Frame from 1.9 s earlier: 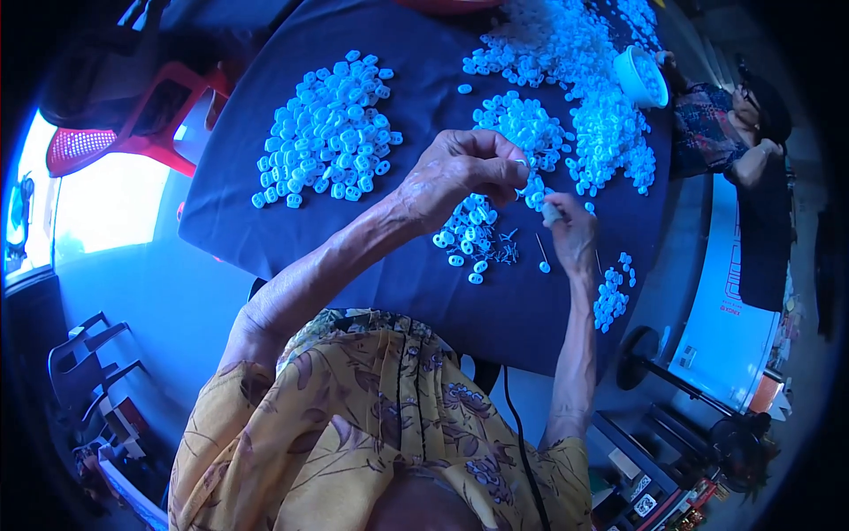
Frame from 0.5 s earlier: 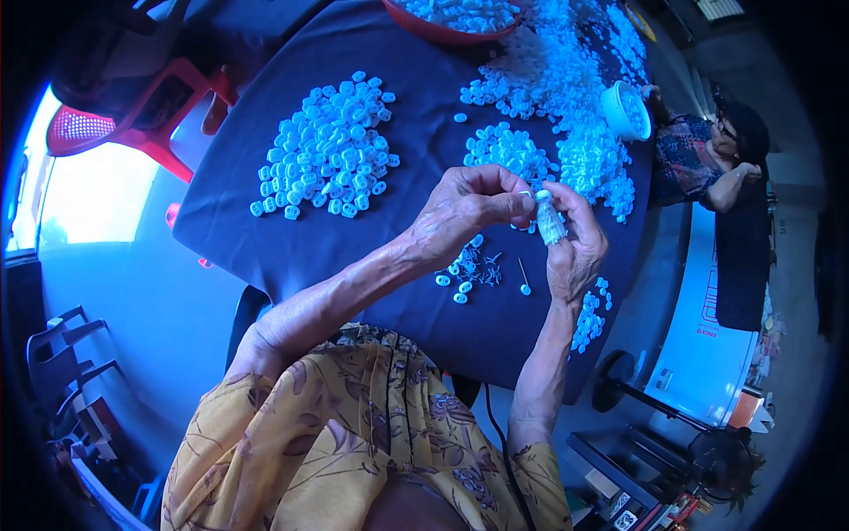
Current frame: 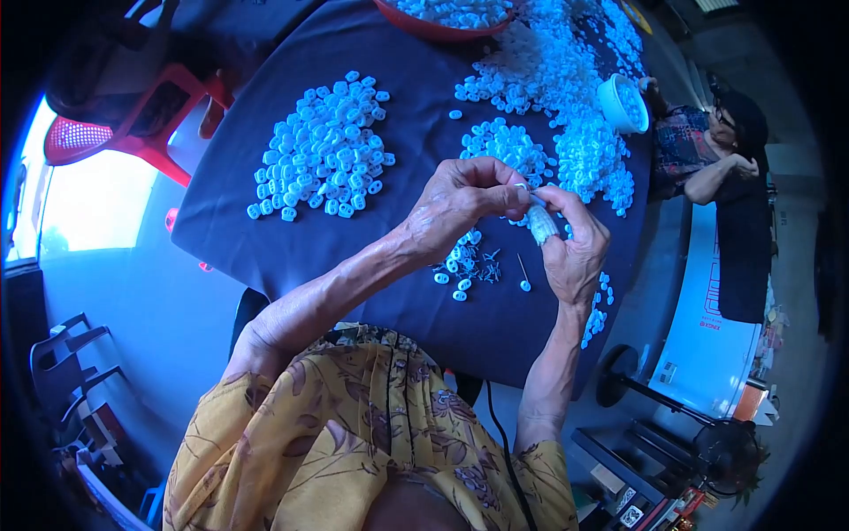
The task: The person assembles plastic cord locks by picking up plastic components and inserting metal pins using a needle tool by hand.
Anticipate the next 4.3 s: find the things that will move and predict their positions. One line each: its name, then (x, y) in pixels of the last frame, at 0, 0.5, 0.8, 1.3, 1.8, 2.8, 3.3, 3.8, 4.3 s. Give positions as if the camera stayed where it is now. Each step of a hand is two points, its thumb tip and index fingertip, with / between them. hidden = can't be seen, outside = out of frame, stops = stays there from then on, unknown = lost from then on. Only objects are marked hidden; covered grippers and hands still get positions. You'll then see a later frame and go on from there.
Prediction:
white oval cord lock housing: (535, 198) (539, 200) (552, 197) stops
small white cord lock insert: (524, 189) (526, 188) (528, 191) (528, 194) (527, 194) (533, 199) stops
left hand: (527, 194)/(524, 197) (530, 197)/(528, 200) (531, 199)/(527, 201) (534, 201)/(529, 205) (535, 203)/(528, 208) (536, 206)/(532, 210) (532, 210)/(527, 212) (534, 209)/(531, 213) (543, 208)/(534, 211)
right hand: (543, 216)/(541, 192) (551, 222)/(544, 199) (567, 213)/(555, 192) (569, 222)/(559, 189) (566, 227)/(556, 189) (562, 218)/(555, 194) (564, 218)/(557, 191) (559, 221)/(549, 190) (562, 219)/(557, 192)

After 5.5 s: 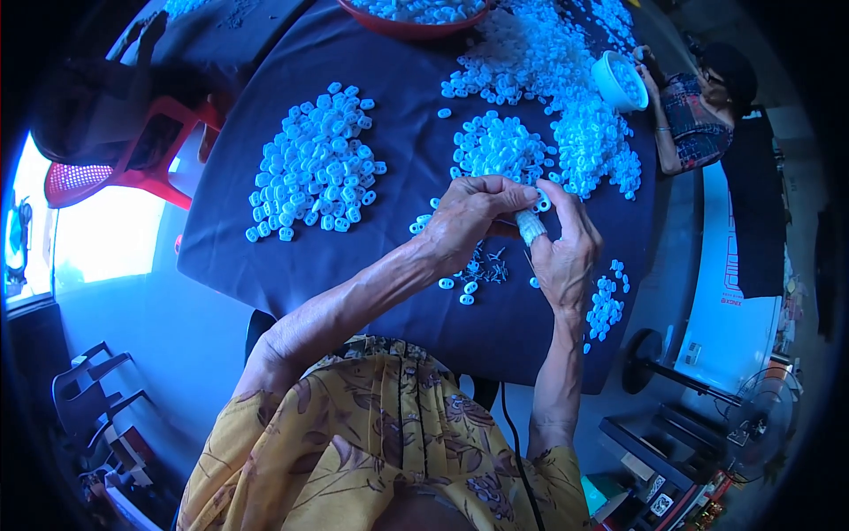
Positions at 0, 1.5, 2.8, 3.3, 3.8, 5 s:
white oval cord lock housing: (543, 202) (536, 214) hidden (483, 197) (483, 199) hidden
left hand: (529, 190)/(533, 202) (531, 196)/(532, 210) (517, 242)/(517, 251) (480, 194)/(485, 206) (473, 186)/(483, 201) (475, 256)/(475, 257)
right hand: (537, 217)/(543, 184) (536, 229)/(543, 208) (528, 262)/(532, 257) (525, 226)/(526, 214) (513, 212)/(511, 203) (487, 267)/(488, 258)

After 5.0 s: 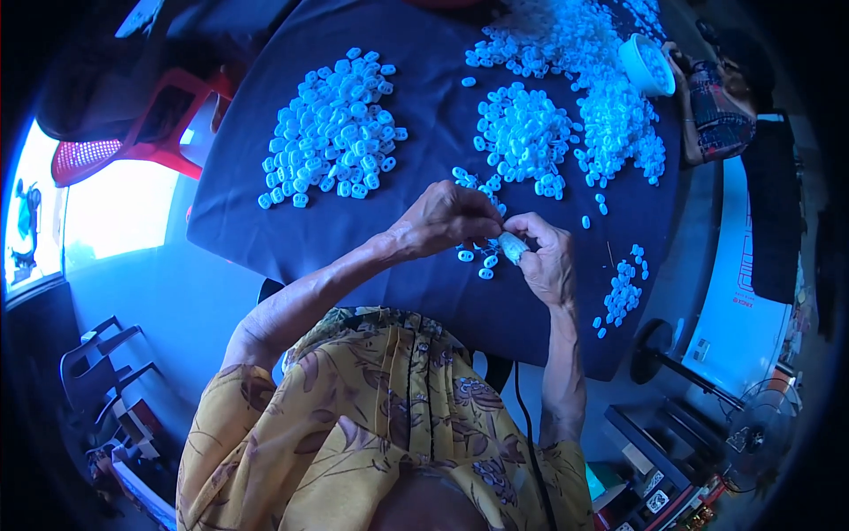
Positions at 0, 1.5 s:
left hand: (494, 229)/(495, 229) (484, 168)/(485, 174)
right hand: (507, 241)/(508, 231) (536, 229)/(529, 216)

